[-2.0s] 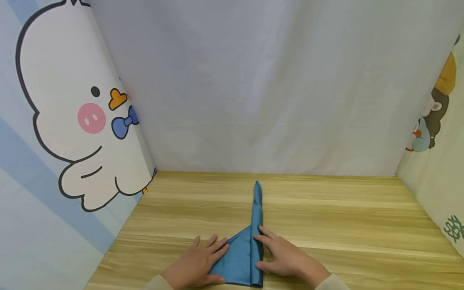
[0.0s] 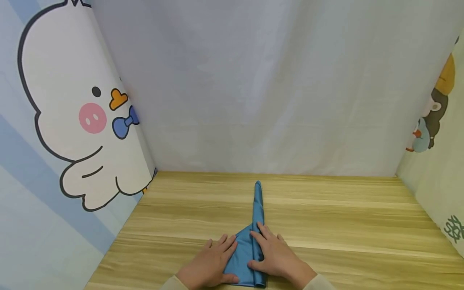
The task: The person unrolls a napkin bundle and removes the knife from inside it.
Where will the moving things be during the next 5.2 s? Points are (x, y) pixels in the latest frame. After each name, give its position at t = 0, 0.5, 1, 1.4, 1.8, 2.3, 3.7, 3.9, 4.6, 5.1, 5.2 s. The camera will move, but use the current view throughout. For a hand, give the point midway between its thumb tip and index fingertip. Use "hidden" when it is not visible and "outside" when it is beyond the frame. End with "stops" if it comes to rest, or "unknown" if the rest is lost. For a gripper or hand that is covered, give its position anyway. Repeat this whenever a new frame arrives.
right hand: (244, 240) (248, 239) (251, 239) (253, 239) (256, 238) (261, 236) (253, 241) (256, 242) stops

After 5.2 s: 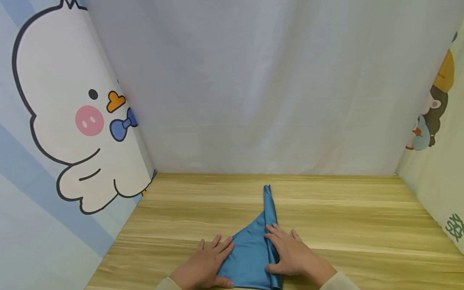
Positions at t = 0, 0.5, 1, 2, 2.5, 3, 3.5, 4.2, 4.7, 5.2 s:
right hand: (259, 244) (260, 243) (260, 242) (266, 241) (272, 242) (268, 239) (255, 236) unknown

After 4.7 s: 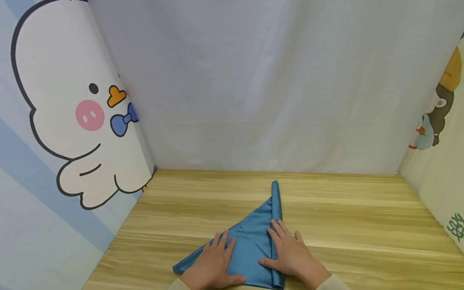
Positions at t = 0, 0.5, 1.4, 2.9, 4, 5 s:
right hand: (258, 238) (260, 237) (263, 237) (281, 235) (267, 239) unknown

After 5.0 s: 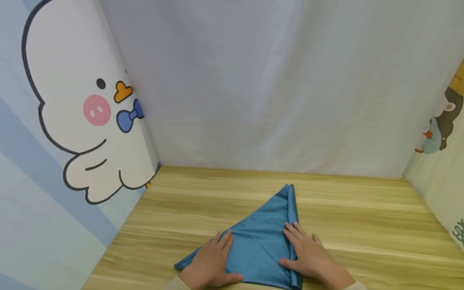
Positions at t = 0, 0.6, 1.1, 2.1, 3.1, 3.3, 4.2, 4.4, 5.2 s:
left hand: (236, 250) (233, 250) (228, 250) stops

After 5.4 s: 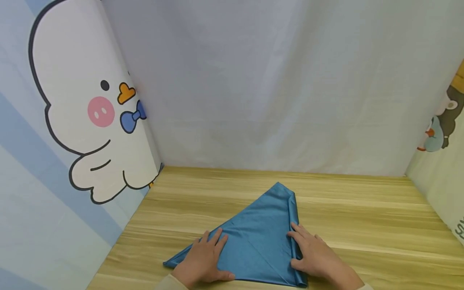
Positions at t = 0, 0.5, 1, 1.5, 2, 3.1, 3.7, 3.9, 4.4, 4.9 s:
blue satin napkin: (256, 242) (257, 241) (259, 241) (259, 241) (255, 241) (243, 240) (244, 240) (244, 240) stops
right hand: (282, 241) (287, 239) (297, 239) (286, 245) (282, 244) (274, 244) (278, 243) (281, 242) (290, 241) (279, 238)

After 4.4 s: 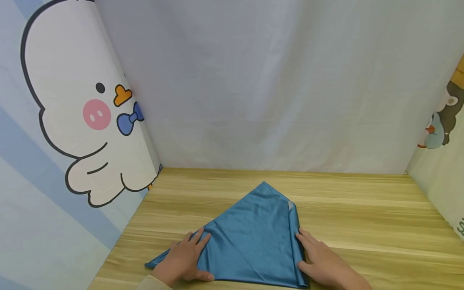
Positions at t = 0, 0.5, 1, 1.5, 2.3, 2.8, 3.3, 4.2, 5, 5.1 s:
silver table knife: (291, 206) (291, 206) (292, 206) (293, 206) (292, 206) (293, 207) (295, 207) (303, 212) stops
left hand: (211, 248) (224, 242) (228, 245) stops
right hand: (289, 241) (279, 239) unknown

